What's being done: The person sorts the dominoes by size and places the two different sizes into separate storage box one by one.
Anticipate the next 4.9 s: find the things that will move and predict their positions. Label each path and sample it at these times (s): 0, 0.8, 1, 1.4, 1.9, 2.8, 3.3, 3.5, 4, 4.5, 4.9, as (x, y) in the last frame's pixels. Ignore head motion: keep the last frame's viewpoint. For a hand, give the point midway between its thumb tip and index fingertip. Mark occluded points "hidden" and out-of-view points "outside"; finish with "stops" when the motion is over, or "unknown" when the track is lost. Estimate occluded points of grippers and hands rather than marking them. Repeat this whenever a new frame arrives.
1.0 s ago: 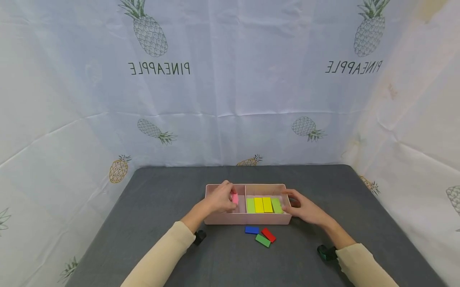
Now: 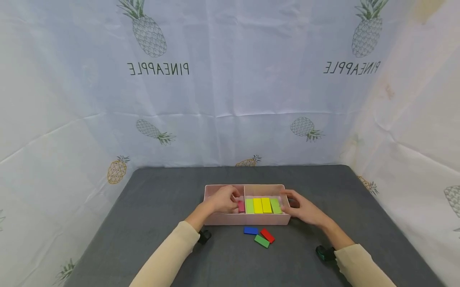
small blue domino: (252, 230) (252, 230) (252, 230) (252, 230) (251, 231) (250, 232) (246, 242) (244, 242) (239, 229) (234, 207) (232, 198)
left hand: (239, 204) (240, 208) (246, 216) (253, 232) (257, 243) (250, 248) (247, 247) (247, 249) (242, 234) (237, 211) (234, 202)

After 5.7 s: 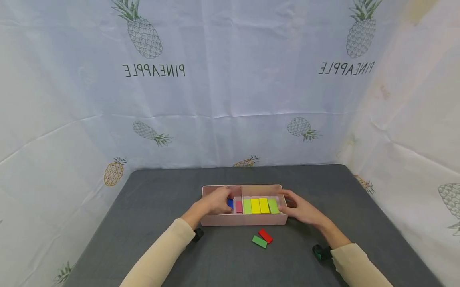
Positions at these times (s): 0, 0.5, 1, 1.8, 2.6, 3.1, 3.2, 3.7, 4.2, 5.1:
small dark green domino: (259, 242) (259, 242) (259, 242) (259, 242) (255, 244) (248, 236) (246, 235) (238, 227) (226, 204) (226, 206)
left hand: (233, 208) (237, 206) (242, 208) (266, 251) (260, 249) (255, 249) (255, 249) (241, 228) (229, 206) (228, 210)

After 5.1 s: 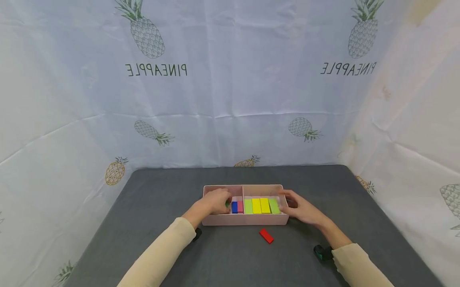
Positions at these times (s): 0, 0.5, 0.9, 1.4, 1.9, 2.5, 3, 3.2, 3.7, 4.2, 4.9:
small red domino: (267, 236) (267, 236) (267, 236) (267, 236) (267, 236) (270, 240) (260, 238) (256, 237) (245, 235) (235, 218) (223, 203)
left hand: (229, 209) (233, 206) (238, 205) (255, 214) (270, 240) (272, 249) (267, 251) (262, 248) (251, 240) (239, 220) (226, 206)

